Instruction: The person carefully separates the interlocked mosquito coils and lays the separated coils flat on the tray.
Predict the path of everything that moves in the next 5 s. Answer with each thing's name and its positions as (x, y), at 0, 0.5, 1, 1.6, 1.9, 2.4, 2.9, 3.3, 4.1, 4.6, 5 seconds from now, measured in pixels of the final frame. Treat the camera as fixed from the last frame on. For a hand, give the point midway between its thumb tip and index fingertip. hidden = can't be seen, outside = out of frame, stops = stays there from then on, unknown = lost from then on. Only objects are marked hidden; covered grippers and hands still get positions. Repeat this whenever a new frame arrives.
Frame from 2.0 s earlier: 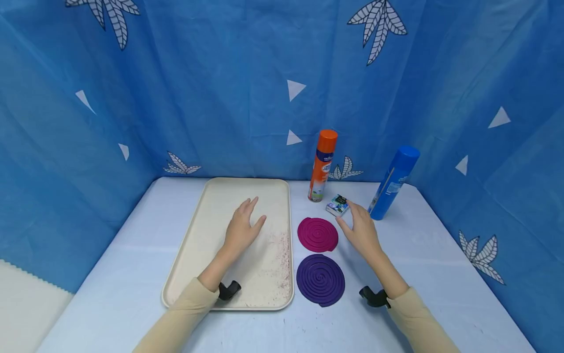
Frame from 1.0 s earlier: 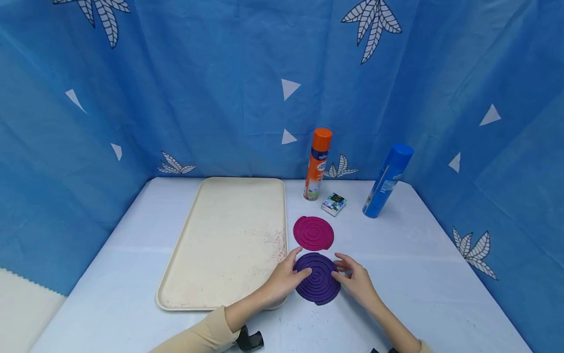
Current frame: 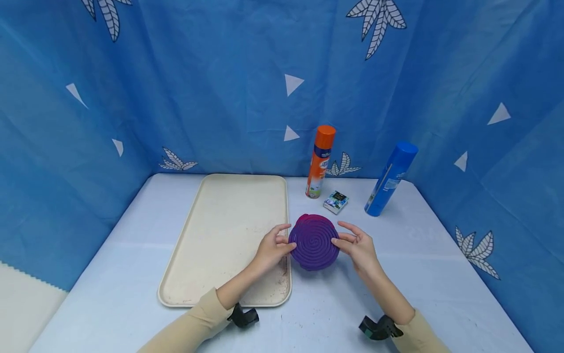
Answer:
purple mosquito coil: (314, 243) (291, 205) (291, 206) (292, 208) (291, 206) (293, 214) (292, 216) (291, 209) (285, 204) (285, 206) (289, 221)
purple mosquito coil: (314, 243) (291, 205) (291, 206) (293, 208) (296, 203) (300, 211) (298, 214) (301, 209) (296, 202) (294, 205) (299, 218)
left hand: (292, 235) (266, 198) (279, 209) (288, 217) (288, 214) (290, 220) (285, 213) (277, 212) (268, 205) (267, 201) (272, 210)
right hand: (336, 233) (317, 201) (313, 200) (305, 202) (305, 199) (303, 210) (302, 207) (303, 210) (304, 209) (309, 206) (315, 207)

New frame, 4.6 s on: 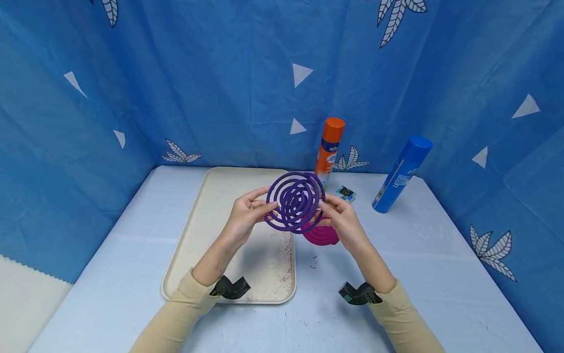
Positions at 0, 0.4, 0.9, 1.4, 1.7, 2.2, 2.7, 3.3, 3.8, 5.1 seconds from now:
purple mosquito coil: (292, 203) (295, 219) (293, 210) (300, 230) (300, 230) (298, 232) (280, 200) (240, 186) (232, 195) (227, 196)
purple mosquito coil: (301, 202) (307, 217) (301, 211) (308, 228) (305, 230) (302, 232) (301, 210) (301, 206) (296, 208) (269, 198)
left hand: (272, 197) (278, 206) (274, 201) (287, 214) (286, 215) (286, 215) (261, 193) (222, 184) (216, 195) (210, 193)
right hand: (316, 203) (323, 204) (324, 195) (325, 198) (325, 201) (322, 205) (327, 200) (329, 200) (322, 202) (289, 193)

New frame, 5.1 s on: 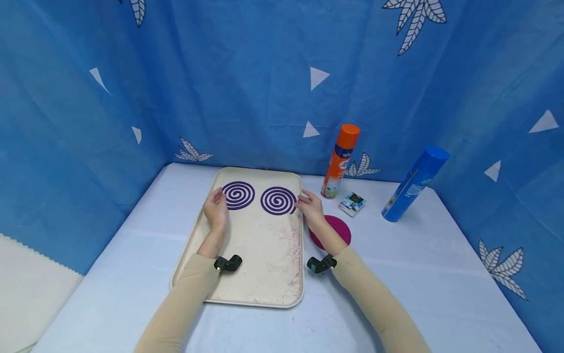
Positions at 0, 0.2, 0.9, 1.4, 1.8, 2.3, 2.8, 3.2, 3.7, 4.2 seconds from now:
pink mosquito coil: (331, 232) (331, 232) (331, 232) (334, 235) (332, 229) (319, 215) (325, 214) (327, 217) (325, 211) (318, 214)
pink mosquito coil: (331, 232) (331, 232) (331, 232) (334, 235) (332, 229) (319, 215) (325, 214) (327, 217) (328, 211) (323, 213)
left hand: (220, 192) (230, 191) (309, 222) (321, 227) (314, 222) (303, 213) (312, 221) (314, 221) (317, 219) (316, 224)
right hand: (299, 197) (309, 199) (349, 220) (348, 228) (347, 223) (334, 212) (337, 211) (338, 213) (337, 210) (329, 213)

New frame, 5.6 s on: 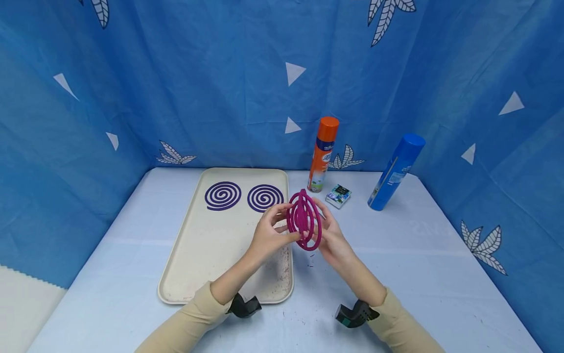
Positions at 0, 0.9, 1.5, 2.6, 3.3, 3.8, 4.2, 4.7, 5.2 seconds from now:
pink mosquito coil: (305, 223) (301, 221) (303, 242) (303, 238) (300, 233) (291, 213) (277, 205) (234, 219) (220, 231)
pink mosquito coil: (302, 217) (310, 214) (311, 237) (310, 235) (304, 233) (306, 213) (312, 208) (308, 211) (297, 220)
left hand: (297, 219) (282, 209) (288, 222) (285, 219) (284, 218) (270, 203) (257, 196) (216, 211) (201, 223)
right hand: (310, 211) (321, 207) (320, 206) (325, 198) (322, 205) (330, 200) (336, 199) (330, 201) (317, 210)

